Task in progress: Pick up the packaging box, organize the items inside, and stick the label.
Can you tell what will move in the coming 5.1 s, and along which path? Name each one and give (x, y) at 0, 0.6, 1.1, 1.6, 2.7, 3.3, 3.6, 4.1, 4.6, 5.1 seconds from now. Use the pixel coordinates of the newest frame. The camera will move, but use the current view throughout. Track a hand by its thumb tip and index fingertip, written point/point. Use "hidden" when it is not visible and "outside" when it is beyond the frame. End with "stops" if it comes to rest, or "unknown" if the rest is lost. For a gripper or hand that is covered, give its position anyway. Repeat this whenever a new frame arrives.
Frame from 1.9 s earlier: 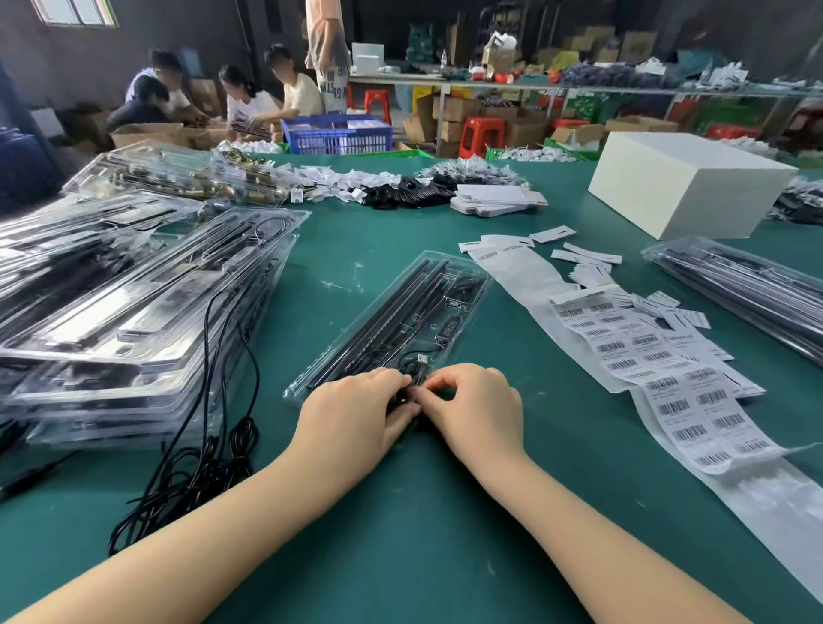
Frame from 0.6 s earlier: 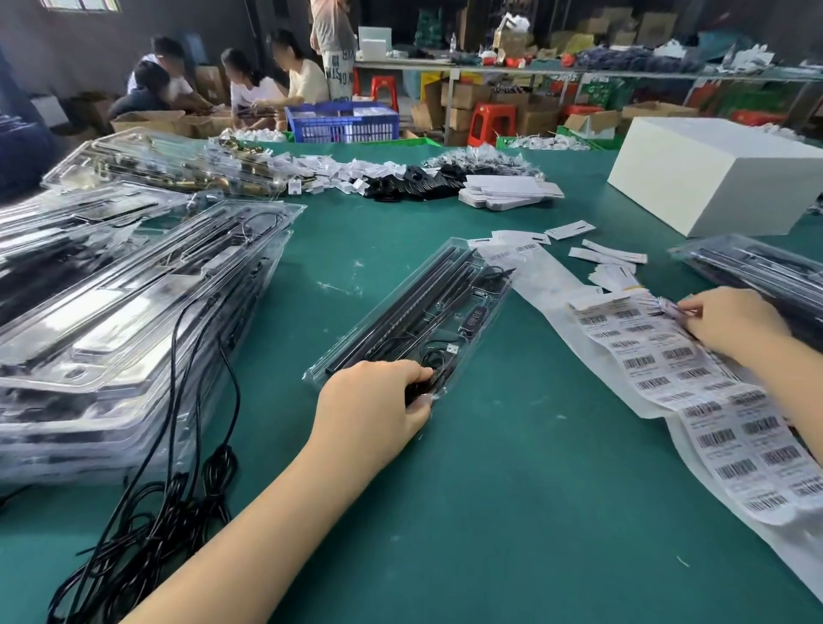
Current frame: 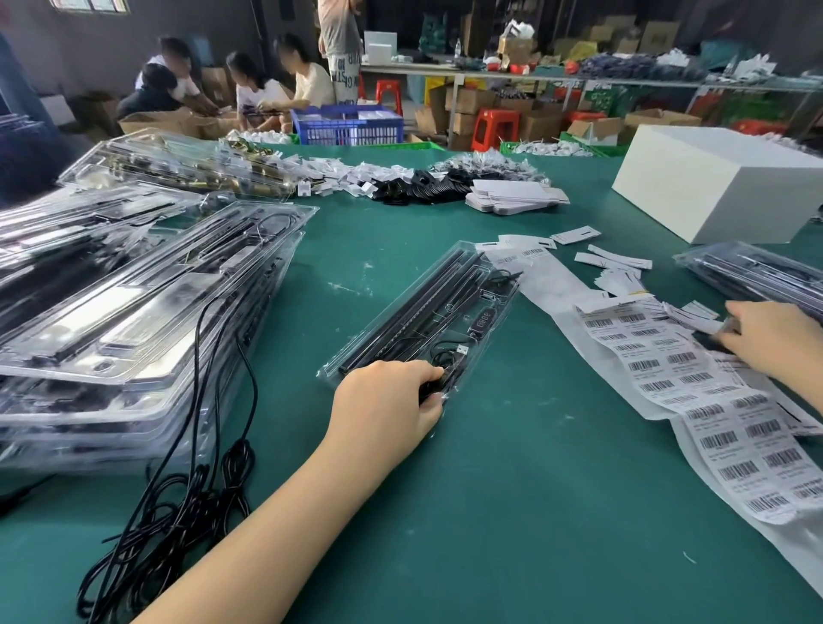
clear plastic blister pack with black lamp: (431, 324) (427, 324) (427, 323) (431, 319) (432, 320) (430, 323) (430, 322) (433, 325) (436, 330) (453, 321)
small white paper insert card: hidden (534, 345) (482, 413) (478, 366) (458, 360) (449, 353) (450, 352) (451, 358) (466, 353) (485, 346)
left hand: (438, 383)/(441, 360) (439, 383)/(445, 359) (439, 381)/(434, 362) (447, 374)/(435, 361) (440, 368)/(438, 359) (441, 396)/(443, 360) (456, 419)/(445, 346) (430, 435)/(426, 386) (489, 445)/(462, 418) (410, 352)/(364, 311)
right hand: (717, 336)/(729, 329) (529, 354)/(529, 346) (473, 407)/(471, 408) (475, 365)/(477, 357) (468, 349)/(456, 352) (454, 351)/(446, 353) (452, 357)/(454, 348) (466, 351)/(488, 365) (465, 376)/(488, 403) (500, 357)/(487, 345)

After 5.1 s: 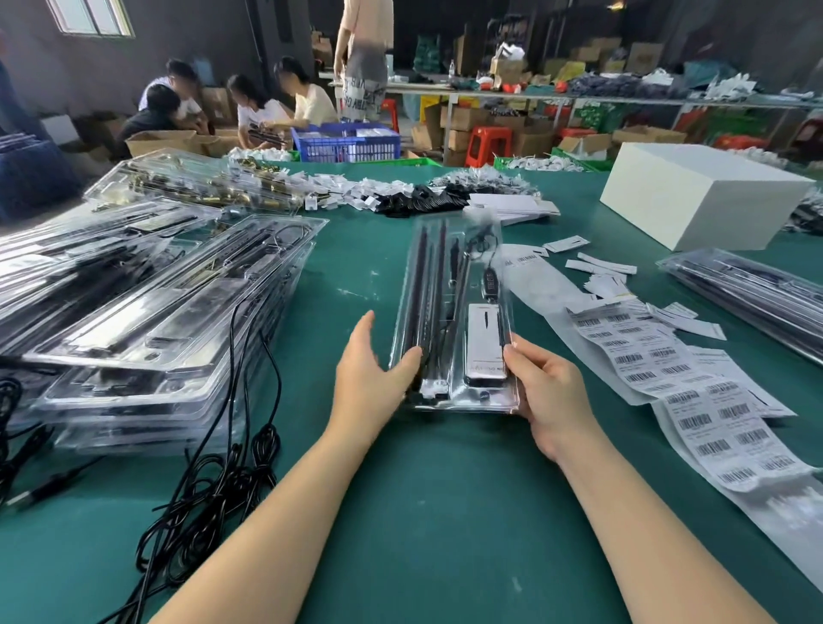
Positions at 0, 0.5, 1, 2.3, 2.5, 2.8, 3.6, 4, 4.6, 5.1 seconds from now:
clear plastic blister pack with black lamp: (455, 319) (422, 294) (400, 295) (393, 294) (395, 295) (414, 301) (470, 280) (424, 298) (429, 362) (459, 373)
small white paper insert card: (485, 341) (467, 335) (449, 328) (446, 319) (448, 318) (457, 327) (509, 284) (508, 323) (507, 375) (520, 376)
long strip of barcode labels: (653, 371) (653, 371) (653, 371) (653, 371) (653, 371) (653, 371) (653, 371) (653, 371) (653, 371) (606, 325)
left hand: (417, 348)/(374, 312) (435, 358)/(414, 336) (419, 346)/(400, 334) (420, 346)/(396, 333) (421, 343)/(401, 334) (429, 352)/(410, 340) (401, 335)/(387, 314) (406, 347)/(399, 310) (458, 403)/(491, 398) (505, 278)/(514, 282)
right hand: (499, 351)/(486, 340) (489, 343)/(479, 365) (468, 361)/(462, 355) (473, 370)/(474, 367) (476, 365)/(478, 365) (498, 341)/(496, 370) (538, 285)/(530, 267) (589, 320)/(534, 302) (549, 356)/(537, 325) (529, 283)/(545, 276)

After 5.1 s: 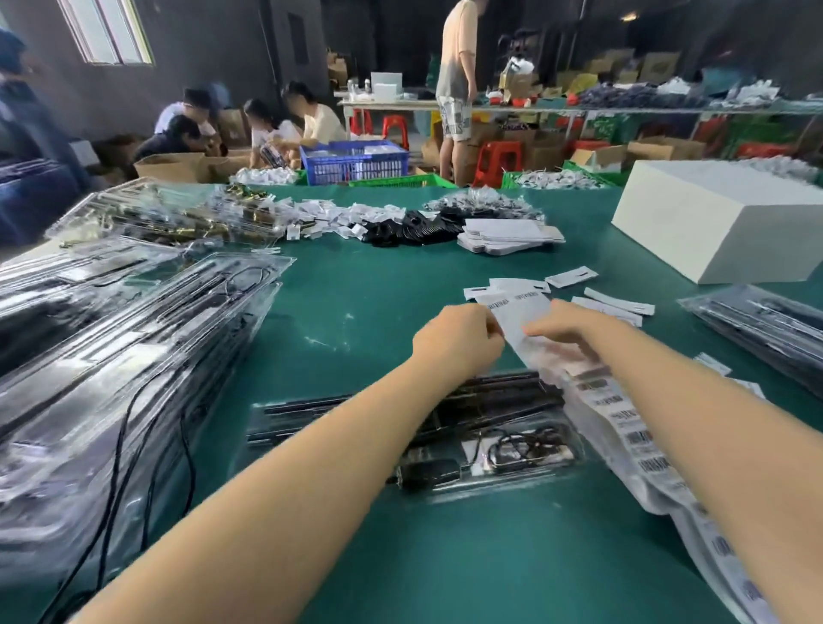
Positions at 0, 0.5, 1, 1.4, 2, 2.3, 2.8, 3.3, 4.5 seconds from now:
long strip of barcode labels: (611, 412) (657, 410) (657, 412) (652, 415) (655, 418) (654, 417) (678, 458) stops
small barcode sticker: hidden hidden hidden hidden hidden (520, 276) (476, 296) (418, 380) (357, 426)
left hand: (490, 333)/(502, 336) (560, 268)/(559, 262) (561, 277)/(551, 272) (551, 284)/(556, 282) (558, 291)/(554, 289) (523, 269)/(526, 276) (480, 301)/(486, 304) (419, 391)/(409, 389) (336, 420)/(335, 427)
right hand: (525, 328)/(545, 318) (550, 292)/(545, 281) (549, 303)/(542, 290) (546, 312)/(547, 296) (551, 323)/(550, 303) (553, 320)/(558, 302) (478, 274)/(477, 307) (421, 372)/(429, 390) (381, 422)/(383, 432)

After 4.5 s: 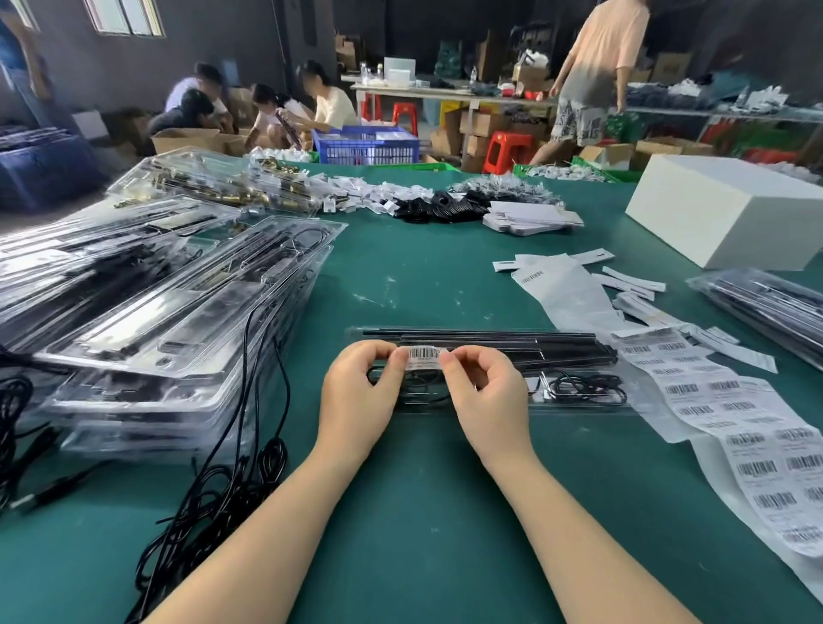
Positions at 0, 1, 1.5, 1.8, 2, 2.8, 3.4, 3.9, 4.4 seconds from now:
clear plastic blister pack with black lamp: (495, 360) (495, 360) (484, 368) (484, 369) (485, 369) (517, 300) (498, 150) (576, 280) hidden
small white paper insert card: (556, 387) (556, 387) (553, 387) (552, 387) (556, 388) (519, 236) (475, 51) (480, 225) hidden
small barcode sticker: (423, 355) (408, 380) (411, 381) (411, 378) (420, 379) hidden hidden hidden hidden
left hand: (403, 351)/(405, 355) (383, 372)/(379, 360) (398, 398)/(387, 387) (413, 393)/(390, 358) (421, 406)/(414, 374) (386, 364)/(403, 326) (504, 300)/(511, 275) (575, 307)/(566, 309) unknown
right hand: (442, 353)/(447, 360) (428, 370)/(429, 364) (476, 375)/(524, 352) (573, 370)/(599, 364) (588, 367)/(606, 375) (687, 249)/(606, 294) (552, 326)/(548, 355) (688, 339)/(677, 345) unknown

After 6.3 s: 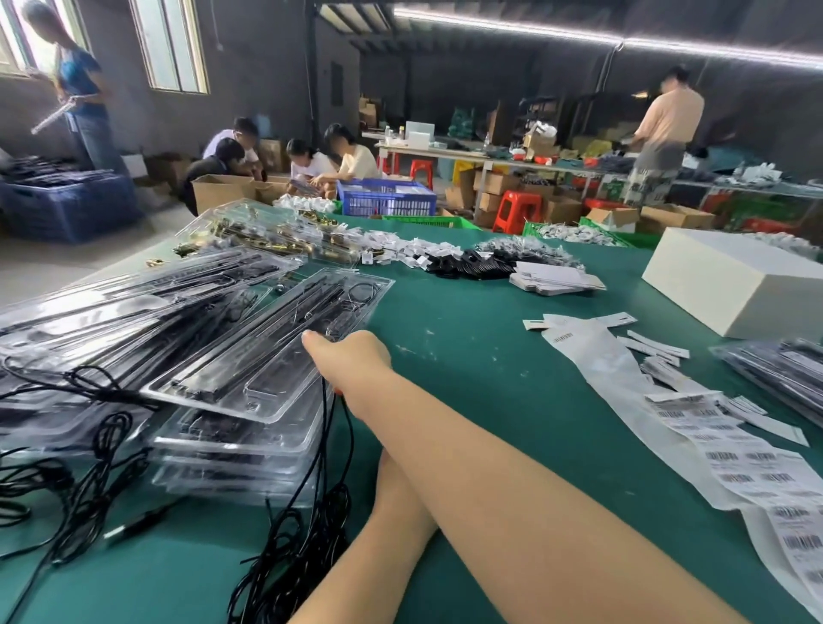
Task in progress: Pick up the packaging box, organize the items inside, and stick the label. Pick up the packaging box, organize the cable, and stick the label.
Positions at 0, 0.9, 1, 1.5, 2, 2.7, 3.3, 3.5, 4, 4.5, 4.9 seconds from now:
clear plastic blister pack with black lamp: (276, 345) (485, 310) (526, 333) (520, 335) (470, 357) (483, 388) stops
black USB cable: (345, 444) (502, 522) (527, 512) (535, 514) (766, 487) (706, 400) (591, 347) (622, 293) (546, 361) (533, 361) (555, 376)
right hand: (306, 329)/(327, 359) (544, 323)/(529, 328) (575, 331)/(556, 334) (593, 348)/(529, 394) (647, 401)/(637, 415) (596, 309)/(578, 335) (719, 391)/(725, 423) (711, 313)/(720, 335) (561, 359)/(545, 376) (547, 378)/(539, 409) (577, 380)/(574, 399)

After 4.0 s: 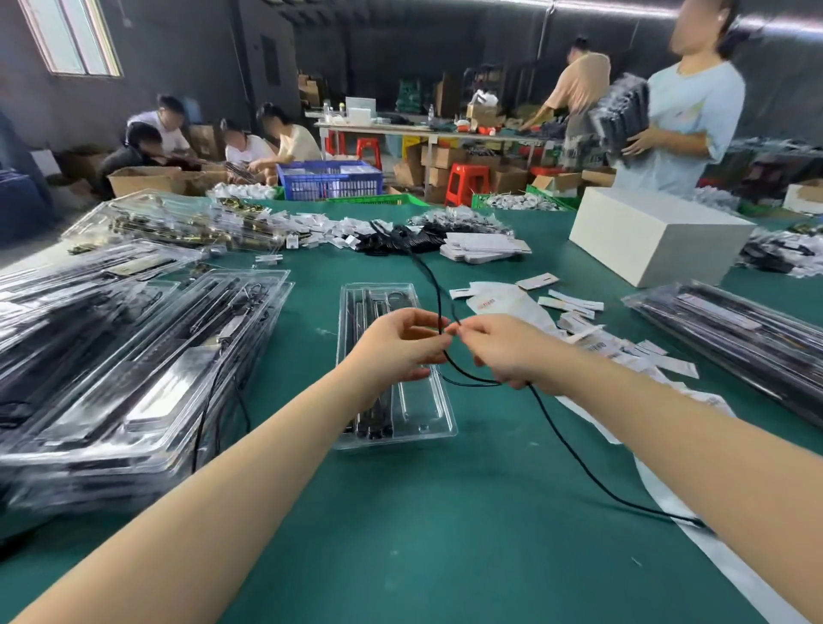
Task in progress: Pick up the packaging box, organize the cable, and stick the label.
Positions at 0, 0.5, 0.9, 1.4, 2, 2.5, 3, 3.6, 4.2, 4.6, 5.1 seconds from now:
black USB cable: (444, 328) (425, 329) (452, 342) (458, 311) (484, 316) (523, 324) (489, 333) (479, 337) (465, 356) (511, 353) (477, 398)
left hand: (453, 335)/(449, 323) (406, 304)/(400, 293) (447, 358)/(402, 298) (387, 321)/(388, 316) (492, 232)/(514, 252) (483, 357)/(484, 396) (472, 321)/(494, 361) (468, 326)/(492, 373) (476, 294)/(487, 293) (503, 327)/(520, 378) (479, 330)/(488, 345)
right hand: (460, 324)/(446, 343) (444, 344)/(439, 376) (473, 343)/(470, 362) (534, 334)/(534, 337) (501, 298)/(521, 225) (581, 264)/(573, 275) (477, 328)/(499, 334) (491, 340)/(487, 338) (452, 407)/(480, 426) (491, 365)/(504, 358) (468, 357)/(464, 382)

